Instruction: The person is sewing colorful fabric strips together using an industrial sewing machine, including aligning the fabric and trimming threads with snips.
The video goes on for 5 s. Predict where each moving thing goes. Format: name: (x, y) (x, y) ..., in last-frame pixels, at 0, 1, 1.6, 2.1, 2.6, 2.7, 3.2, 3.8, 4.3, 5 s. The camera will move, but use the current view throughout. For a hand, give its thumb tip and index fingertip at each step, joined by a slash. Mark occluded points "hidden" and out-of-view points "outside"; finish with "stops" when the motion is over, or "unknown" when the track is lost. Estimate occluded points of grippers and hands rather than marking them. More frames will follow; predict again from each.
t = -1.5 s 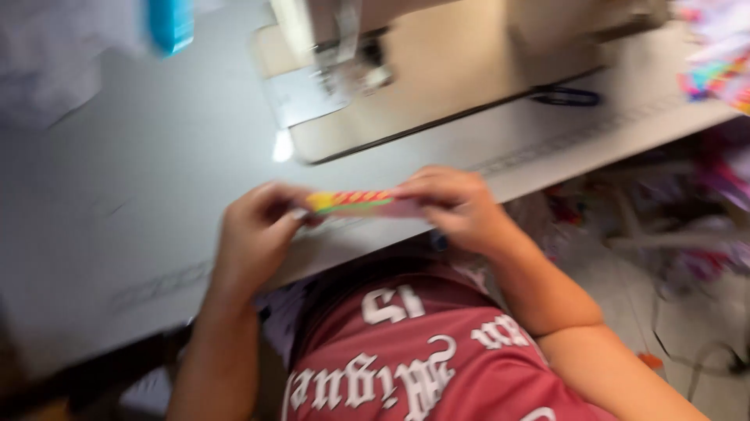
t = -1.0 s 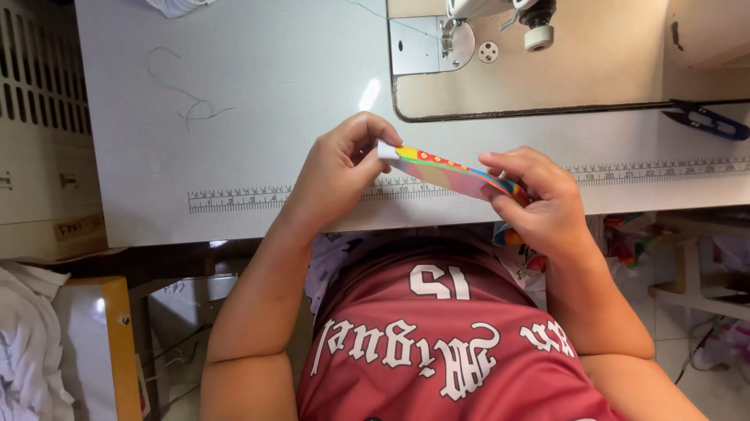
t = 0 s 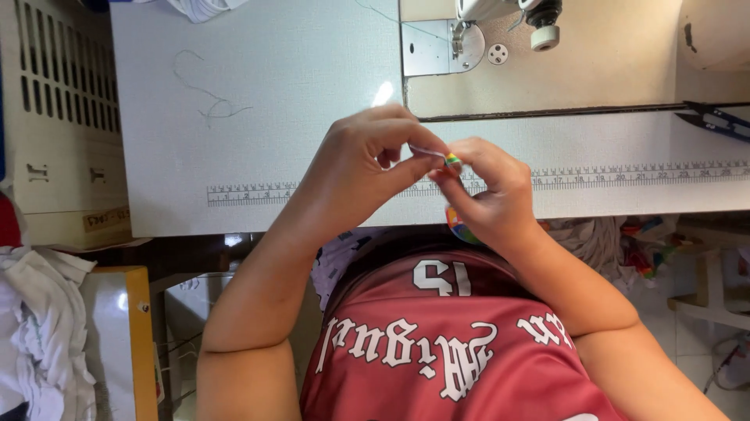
colorful patterned fabric strip: (455, 187) (456, 176) (457, 203) (490, 207) (476, 194) (466, 188) (444, 183) (444, 185) (443, 191) (444, 192)
dark thread snips: (717, 120) (717, 120) (698, 147) (522, 215) (541, 197) (528, 191) (508, 206) (484, 218) (482, 214) (480, 211)
left hand: (433, 157)/(440, 150) (444, 148)/(443, 121) (464, 187)/(437, 178) (485, 209)/(472, 205) (475, 215)/(462, 203) (473, 202)/(459, 195) (455, 175)/(452, 173) (460, 195)/(455, 191) (464, 195)/(456, 194) (465, 199)/(458, 195)
right hand: (424, 179)/(438, 161) (616, 131)/(623, 122) (692, 141)/(696, 140) (488, 224)/(496, 189) (493, 197)/(498, 193) (486, 188)/(492, 184) (520, 194)/(480, 189) (489, 214)/(463, 216) (489, 215)/(470, 222) (485, 215)/(470, 222)

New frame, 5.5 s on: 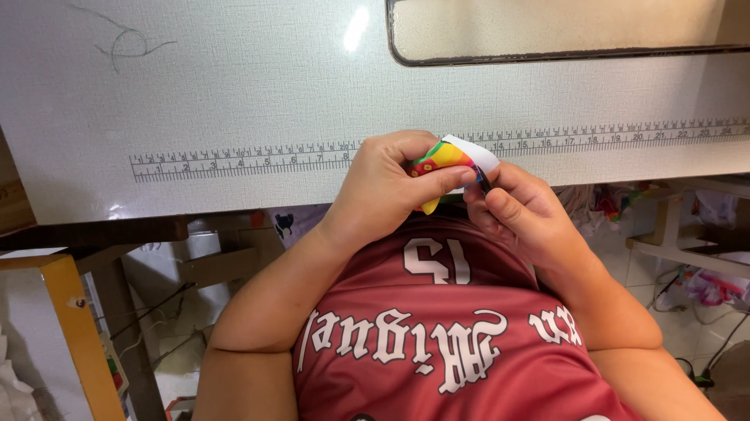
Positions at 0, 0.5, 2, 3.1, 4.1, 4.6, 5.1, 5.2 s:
colorful patterned fabric strip: (445, 163) (447, 161) (451, 171) (453, 186) (450, 184) (451, 205) stops
left hand: (466, 177)/(456, 168) (467, 177)/(460, 166) (473, 190)/(469, 171) (468, 169)/(474, 158) (477, 176)/(495, 117) (480, 184)/(485, 177) stops
right hand: (491, 187)/(471, 192) (488, 185)/(471, 195) (487, 189)/(467, 188) (485, 184)/(469, 189) (493, 192)/(465, 193) (500, 202)/(446, 186) (497, 201)/(451, 192) (497, 200)/(452, 189)

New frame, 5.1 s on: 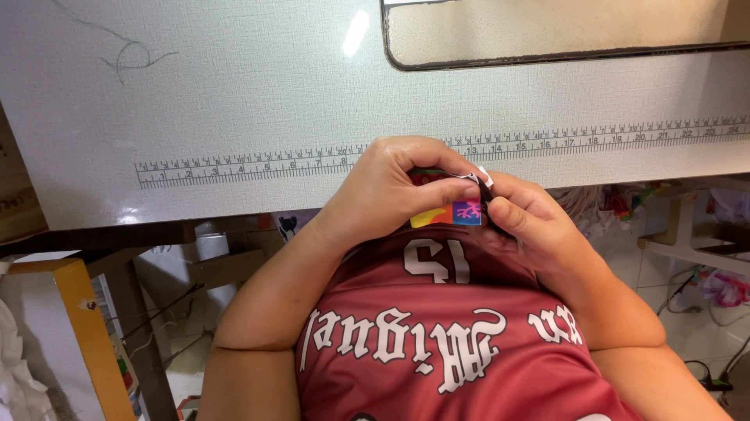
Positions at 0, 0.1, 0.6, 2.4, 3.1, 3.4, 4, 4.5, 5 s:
colorful patterned fabric strip: (448, 210) (448, 210) (448, 209) (475, 161) (478, 172) (463, 172) (445, 173) (440, 163) (456, 115)
left hand: (475, 190)/(480, 181) (475, 189)/(480, 180) (476, 186)/(480, 177) (467, 144)/(468, 130) (486, 194)/(482, 143) (469, 174)/(466, 145) (443, 151)/(442, 130) (425, 130)/(421, 110) (448, 31)/(439, 2)

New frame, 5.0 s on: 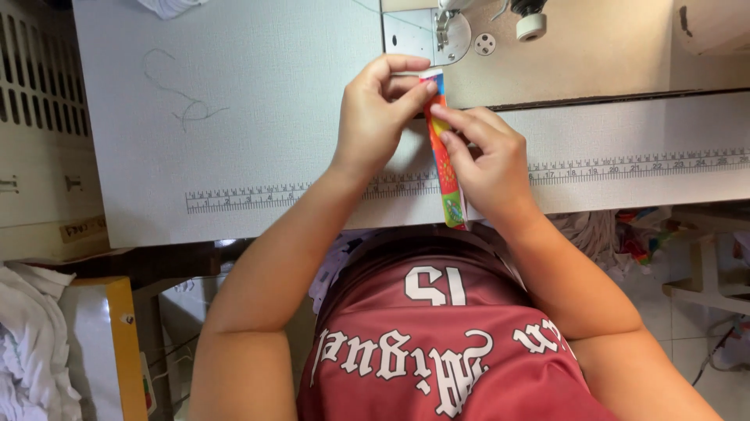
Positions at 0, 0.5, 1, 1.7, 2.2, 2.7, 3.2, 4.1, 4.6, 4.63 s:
colorful patterned fabric strip: (444, 152) (443, 146) (443, 144) (446, 140) (450, 136) (451, 137) (452, 134) (450, 117) stops
left hand: (433, 89)/(426, 69) (433, 69)/(426, 54) (432, 83)/(431, 62) (438, 82)/(435, 61) (437, 74)/(436, 55) (437, 68)/(436, 48) (439, 64)/(434, 40) stops
right hand: (446, 133)/(435, 109) (445, 109)/(437, 83) (437, 124)/(445, 84) (447, 133)/(445, 105) (460, 95)/(451, 62) (460, 80)/(446, 48) (476, 90)/(451, 64) (450, 139)/(450, 108) (452, 166)/(459, 125) (454, 172)/(463, 130)

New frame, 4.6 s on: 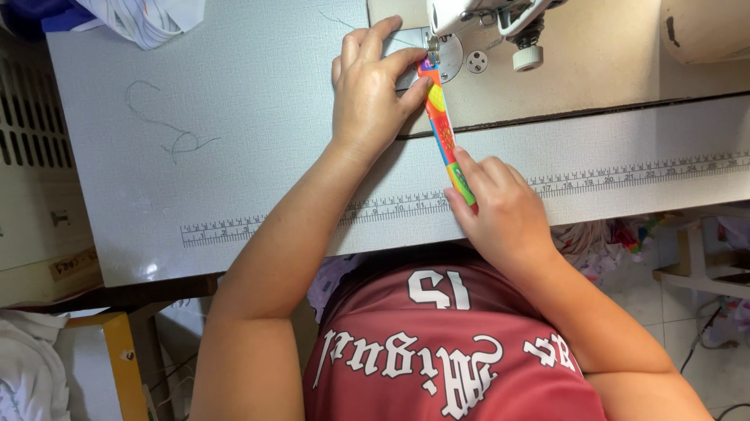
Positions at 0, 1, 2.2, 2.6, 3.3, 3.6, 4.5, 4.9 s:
right hand: (451, 191)/(458, 150) (473, 221)/(467, 200) (459, 246)/(448, 226) (472, 192)/(460, 185) (459, 186)/(439, 187) (450, 200)/(440, 194) (447, 209)/(440, 202) (453, 208)/(442, 197)

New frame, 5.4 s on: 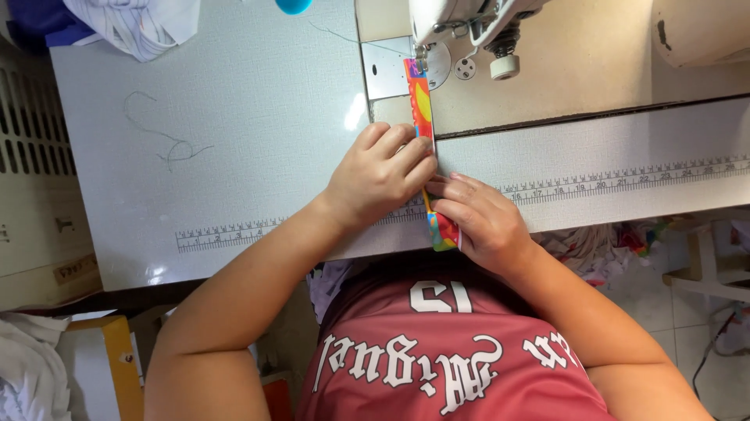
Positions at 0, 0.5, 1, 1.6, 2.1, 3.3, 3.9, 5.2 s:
colorful patterned fabric strip: (427, 146) (428, 142) (429, 145) (426, 140) (426, 139) (428, 158) (421, 168) (422, 141)
left hand: (432, 160)/(423, 160) (432, 156)/(430, 158) (430, 152)/(433, 151) (433, 161)/(431, 155) (434, 167)/(430, 159) (430, 218)/(438, 211) (428, 204)/(401, 157) (435, 204)/(409, 185)
right hand: (435, 215)/(426, 203) (442, 203)/(427, 198) (438, 176)/(435, 167) (441, 182)/(420, 180) (435, 186)/(420, 179) (464, 232)/(467, 206) (428, 264)/(419, 261) (431, 194)/(413, 169)

